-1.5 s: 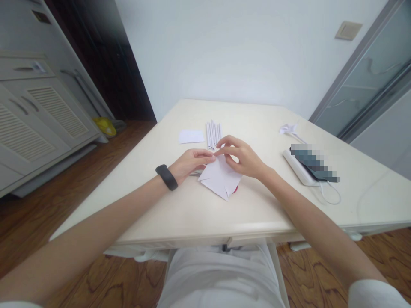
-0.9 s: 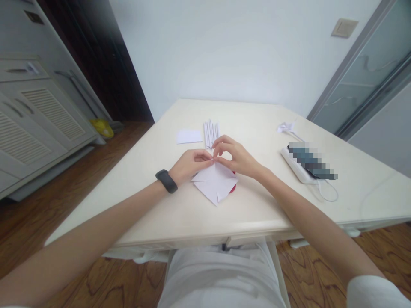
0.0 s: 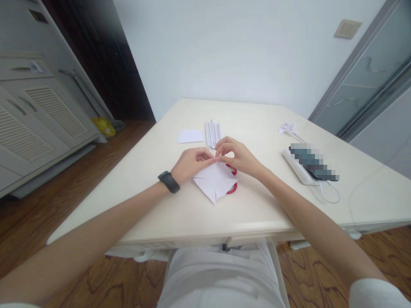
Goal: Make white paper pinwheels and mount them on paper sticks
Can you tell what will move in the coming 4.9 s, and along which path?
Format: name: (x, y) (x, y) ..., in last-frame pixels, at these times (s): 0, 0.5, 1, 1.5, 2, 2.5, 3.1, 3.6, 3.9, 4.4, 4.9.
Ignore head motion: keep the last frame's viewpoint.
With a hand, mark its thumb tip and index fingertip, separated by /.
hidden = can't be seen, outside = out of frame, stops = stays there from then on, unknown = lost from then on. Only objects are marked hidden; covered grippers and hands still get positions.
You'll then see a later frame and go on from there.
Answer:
white paper square with corner slits: (215, 181) (218, 181) (218, 181) (218, 181) (218, 180) (218, 178) (221, 178) (220, 176) (218, 175) (221, 176) (223, 174)
left hand: (218, 161)/(214, 162) (219, 163)/(216, 164) (218, 162)/(217, 164) (218, 162)/(216, 164) (217, 161)/(213, 163) (214, 155)/(218, 158) (215, 155)/(223, 156) (215, 156)/(221, 155) (215, 157)/(214, 159) (214, 157)/(213, 159) (217, 160)/(215, 164)
right hand: (217, 159)/(218, 160) (217, 161)/(218, 162) (217, 159)/(220, 162) (218, 158)/(220, 161) (219, 156)/(219, 158) (220, 153)/(219, 156) (218, 155)/(217, 157) (218, 155)/(217, 156) (217, 155)/(215, 156) (217, 155)/(217, 144) (227, 140)/(224, 138)

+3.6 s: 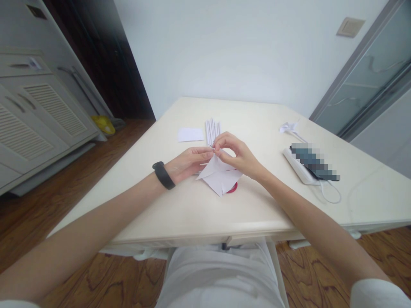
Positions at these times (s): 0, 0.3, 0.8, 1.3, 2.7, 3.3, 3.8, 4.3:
white paper square with corner slits: (220, 175) (218, 174) (221, 175) (223, 173) (210, 153) (219, 168) (223, 172) (211, 166)
left hand: (215, 155)/(221, 154) (215, 155)/(214, 158) (214, 155)/(213, 157) (217, 158)/(215, 163) (190, 132)/(195, 139) (210, 151)/(211, 150) (216, 153)/(215, 153) (216, 151)/(215, 152)
right hand: (218, 153)/(217, 154) (217, 154)/(215, 155) (218, 153)/(218, 143) (228, 139)/(225, 137) (228, 151)/(225, 148) (229, 140)/(221, 151) (219, 153)/(219, 152) (217, 150)/(218, 150)

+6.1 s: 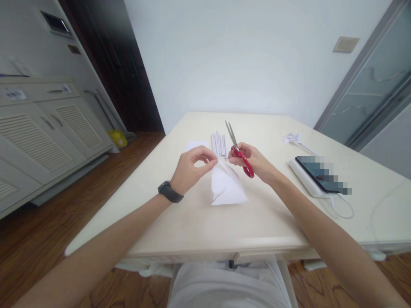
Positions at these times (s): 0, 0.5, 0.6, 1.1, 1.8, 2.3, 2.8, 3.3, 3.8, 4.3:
white paper square with corner slits: (226, 184) (226, 186) (224, 186) (223, 184) (219, 181) (219, 179) stops
red-handled scissors: (238, 151) (234, 156) (234, 157) (235, 158) (234, 157) (228, 163) (229, 162) stops
right hand: (232, 161)/(237, 155) (224, 167)/(232, 157) (224, 166)/(233, 156) (224, 166)/(234, 155) (227, 167)/(235, 157) (229, 169)/(231, 160) (231, 167)/(232, 157) (233, 166)/(234, 156) (235, 165)/(235, 154) (235, 164)/(235, 154)

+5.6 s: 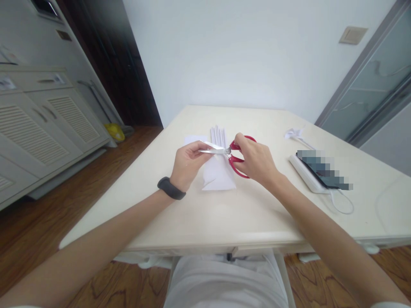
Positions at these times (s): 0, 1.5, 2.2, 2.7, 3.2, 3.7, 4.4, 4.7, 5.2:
white paper square with corner slits: (218, 175) (215, 175) (215, 178) (213, 172) (213, 171) (213, 170) (213, 167) (214, 168) (216, 169)
red-handled scissors: (229, 153) (241, 148) (242, 148) (237, 151) (234, 154) (233, 155) (232, 156) (233, 156) (238, 149)
right hand: (236, 157)/(234, 149) (222, 157)/(234, 144) (222, 157)/(237, 145) (232, 161)/(243, 146) (240, 162)/(240, 148) (237, 163)/(239, 150) (239, 163)/(240, 150) (239, 163)/(239, 151) (230, 162)/(243, 147)

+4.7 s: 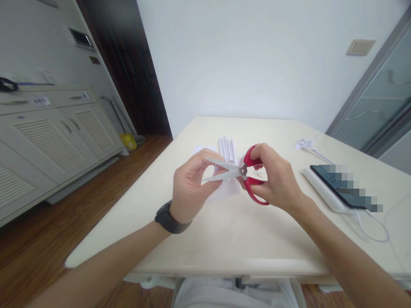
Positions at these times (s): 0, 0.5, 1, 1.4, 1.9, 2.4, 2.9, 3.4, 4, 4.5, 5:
white paper square with corner slits: (225, 187) (228, 188) (225, 194) (225, 195) (227, 185) (234, 172) (232, 175) (229, 183) (224, 189) stops
red-handled scissors: (244, 172) (251, 165) (251, 164) (257, 156) (259, 153) (264, 148) (260, 151) (255, 161) (252, 166) stops
left hand: (231, 173)/(231, 171) (230, 170)/(228, 171) (233, 174)/(231, 173) (219, 156)/(234, 168) (219, 157)/(220, 174) (229, 171)/(224, 162) (227, 166)/(225, 164) (230, 171)/(229, 172) (231, 171)/(231, 170) stops
right hand: (251, 179)/(252, 167) (242, 179)/(256, 163) (237, 176)/(250, 162) (242, 170)/(250, 159) (247, 164)/(252, 157) (251, 157)/(256, 155) (249, 161)/(254, 158) (239, 167)/(251, 157) (236, 174)/(246, 165) stops

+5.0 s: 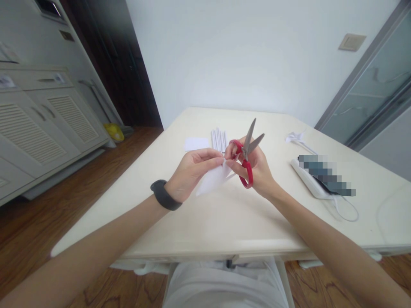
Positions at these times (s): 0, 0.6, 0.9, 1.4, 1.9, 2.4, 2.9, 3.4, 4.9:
red-handled scissors: (245, 155) (239, 153) (233, 156) stops
left hand: (223, 159)/(225, 160) (219, 154)/(217, 153) (220, 157)/(218, 155) (216, 159)/(216, 154) (218, 156)/(217, 152) (215, 157)/(216, 153) (214, 156)/(214, 153) (216, 153)/(216, 150) (214, 156)/(217, 153)
right hand: (226, 163)/(237, 154) (233, 162)/(239, 152) (239, 165)/(237, 153) (240, 159)/(239, 153) (241, 159)/(242, 153) (240, 161)/(240, 153) (240, 159)/(240, 153) (237, 161)/(238, 153) (238, 163)/(238, 153)

